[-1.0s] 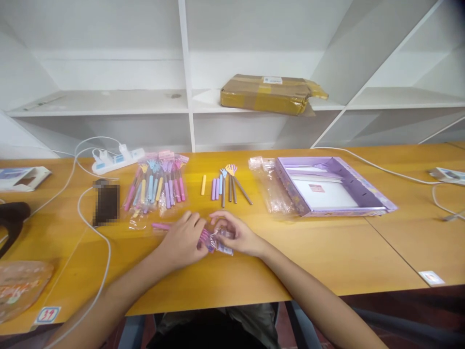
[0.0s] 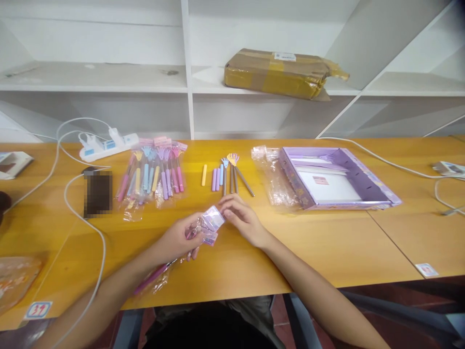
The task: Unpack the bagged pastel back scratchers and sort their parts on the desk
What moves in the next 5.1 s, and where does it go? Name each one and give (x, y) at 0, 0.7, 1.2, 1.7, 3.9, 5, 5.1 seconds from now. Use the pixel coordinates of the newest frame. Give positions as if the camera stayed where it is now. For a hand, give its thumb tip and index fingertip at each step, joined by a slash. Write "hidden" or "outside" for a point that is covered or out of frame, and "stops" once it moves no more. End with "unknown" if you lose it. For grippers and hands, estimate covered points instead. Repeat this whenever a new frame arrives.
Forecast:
pink back scratcher with metal shaft: (177, 253) (177, 245) (179, 247) (181, 244) (206, 213) (253, 250) (259, 248)
pink handle grip: (148, 282) hidden hidden hidden (189, 227) (211, 237) (198, 233)
clear plastic bag: (179, 254) (177, 249) (180, 249) (182, 249) (276, 180) stops
small pink label card: (213, 218) (210, 218) (213, 220) (212, 219) (208, 241) stops
left hand: (208, 234)/(212, 218) (200, 236)/(206, 225) (204, 236)/(210, 219) (204, 235)/(211, 221) (200, 224)/(206, 223) (204, 236)/(204, 239) (200, 232)/(198, 236)
right hand: (225, 210)/(221, 214) (222, 216)/(221, 215) (216, 231)/(228, 216) (224, 215)/(222, 216) (276, 165)/(282, 161) (241, 237)/(255, 257) (250, 237)/(267, 259)

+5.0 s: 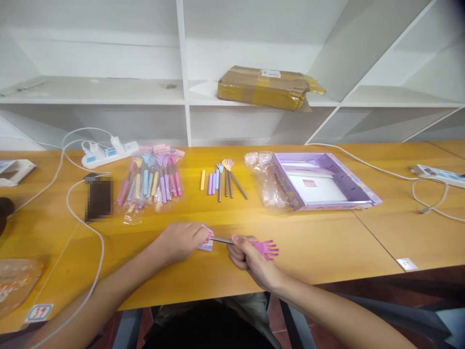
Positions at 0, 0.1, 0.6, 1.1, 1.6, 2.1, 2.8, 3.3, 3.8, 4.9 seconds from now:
pink back scratcher with metal shaft: (246, 245) (250, 242) (244, 231) (252, 227) (256, 226) (234, 209) (228, 175) stops
pink handle grip: (208, 237) (196, 233) (193, 230) (190, 227) (192, 244) (198, 239) (201, 199) (203, 181) stops
left hand: (201, 236)/(201, 239) (197, 232)/(196, 237) (192, 234)/(187, 238) (196, 235)/(200, 224) (193, 239)/(206, 235) (208, 241)/(209, 252) (199, 183)/(197, 177) (176, 174)/(174, 169) unknown
right hand: (234, 234)/(248, 253) (243, 233)/(258, 254) (246, 227)/(258, 248) (254, 217)/(261, 237) (268, 210)/(238, 206) (236, 218)/(218, 209) (237, 186)/(233, 181) (235, 188)/(233, 184) (241, 199)/(234, 191) (213, 222)/(213, 208)

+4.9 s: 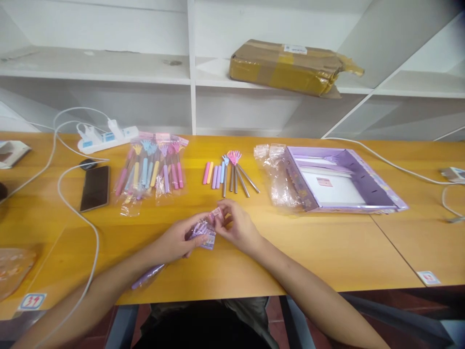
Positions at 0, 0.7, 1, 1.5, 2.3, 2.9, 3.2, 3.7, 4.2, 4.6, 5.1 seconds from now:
purple back scratcher with metal shaft: (177, 248) (177, 243) (167, 229) (214, 227) (211, 212) (234, 250) (236, 252) (247, 269) (260, 284) (268, 290) (246, 209)
purple handle grip: (145, 278) (146, 272) (147, 264) (191, 241) (192, 228) (205, 242) (206, 247) (207, 257) (212, 270) (192, 275) (160, 205)
clear plastic bag: (179, 248) (182, 240) (171, 225) (245, 202) (279, 178) stops
small pink label card: (217, 214) (225, 206) (207, 233) stops
left hand: (208, 238)/(212, 216) (205, 231)/(208, 213) (192, 213)/(190, 203) (207, 247)/(210, 245) (203, 228)/(205, 235) (208, 244)/(207, 242) (206, 242)/(201, 243) (209, 256)/(199, 256) (211, 272)/(197, 269) (196, 278)/(182, 279) (154, 207)/(155, 204)
right hand: (215, 220)/(217, 204) (231, 202)/(231, 208) (214, 221)/(216, 219) (262, 189)/(254, 197) (282, 165)/(283, 159) (209, 253)/(210, 253) (211, 232)/(226, 255) (219, 249)/(234, 274) (226, 260)/(239, 290) (248, 274)/(266, 307) unknown

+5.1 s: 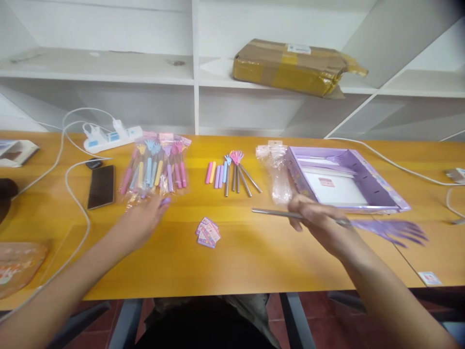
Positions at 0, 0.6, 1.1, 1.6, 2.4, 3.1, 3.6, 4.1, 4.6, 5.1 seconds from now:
purple back scratcher with metal shaft: (249, 209) (239, 170) stops
purple handle grip: (165, 203) (205, 168) (202, 173) stops
purple back scratcher with metal shaft: hidden hidden hidden hidden (190, 238) (191, 241) (222, 217) (222, 216) (225, 217) (242, 242)
purple handle grip: hidden hidden hidden hidden (173, 259) (159, 255) (202, 230) (198, 227) (201, 225) (187, 203)
clear plastic bag: hidden hidden hidden hidden (189, 241) (191, 242) (253, 190) (269, 181) (281, 175) (281, 175)
small pink label card: hidden hidden hidden hidden (226, 210) (210, 234) stops
left hand: (159, 205)/(160, 202) (202, 174)/(204, 167) (171, 157)/(165, 152) unknown

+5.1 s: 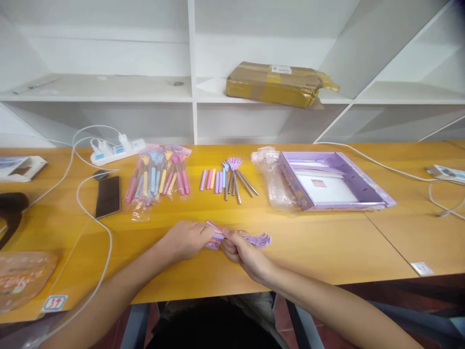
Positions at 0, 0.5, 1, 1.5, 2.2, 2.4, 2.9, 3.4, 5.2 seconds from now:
purple back scratcher with metal shaft: (243, 238) (312, 206) (239, 172) (238, 177) stops
purple handle grip: (192, 204) (178, 188) (189, 182) (199, 177) stops
pink back scratcher with metal shaft: (182, 168) (182, 168) (182, 168) (182, 168) (199, 224) (187, 254) (187, 262) (186, 262) (218, 226)
pink handle grip: (185, 182) (185, 182) (185, 182) (185, 182) (171, 247) (162, 283) (165, 299) (164, 299) (199, 237)
clear plastic bag: hidden hidden hidden hidden (198, 226) (185, 256) (185, 267) (184, 267) (234, 209)
small pink label card: hidden hidden hidden hidden (231, 195) (217, 217) (212, 222) (214, 222) (214, 234)
left hand: (209, 237)/(209, 239) (174, 195)/(174, 190) (201, 180)/(201, 175) (184, 169)/(174, 161) (197, 227)/(211, 207) (213, 234)/(217, 217) (215, 236)/(218, 220) (215, 236)/(218, 222) (211, 241)/(213, 244)
right hand: (223, 229)/(240, 248) (295, 200)/(304, 212) (240, 174)/(239, 174) (243, 183)/(242, 184) (230, 203)/(234, 189) (216, 222)/(216, 211) (221, 222)/(214, 215) (225, 216)/(222, 216) (253, 196)/(243, 203)

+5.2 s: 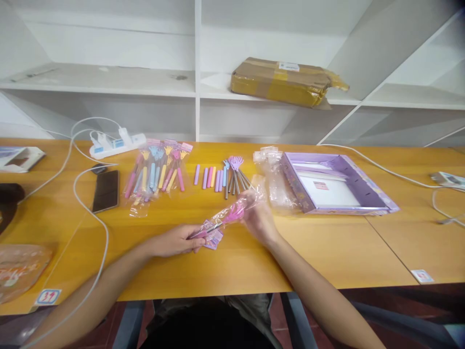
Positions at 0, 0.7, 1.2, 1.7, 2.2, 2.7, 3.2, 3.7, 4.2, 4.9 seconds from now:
pink back scratcher with metal shaft: (217, 226) (225, 223) (216, 210) (238, 245) (257, 261) (329, 235) (253, 174) (237, 177) stops
pink handle grip: (198, 236) (201, 235) (201, 225) (210, 238) (222, 253) (161, 219) (185, 190) (201, 170) (195, 172) (195, 172)
clear plastic bag: (234, 208) (281, 178) stops
left hand: (209, 240)/(211, 243) (211, 241)/(207, 242) (204, 224)/(198, 238) (209, 243)/(206, 243) (222, 256)/(209, 254) (165, 221)/(164, 225) (192, 167)/(191, 162) (199, 178)/(200, 173) (182, 170)/(172, 160) (179, 185)/(180, 168)
right hand: (255, 197)/(244, 203) (294, 153)/(285, 162) (268, 157)/(281, 147) (207, 240)/(224, 253) (238, 249)/(253, 272) (312, 221)/(325, 247) (251, 172)/(253, 175) (235, 177)/(237, 176) (249, 195)/(251, 201) (252, 194)/(255, 200)

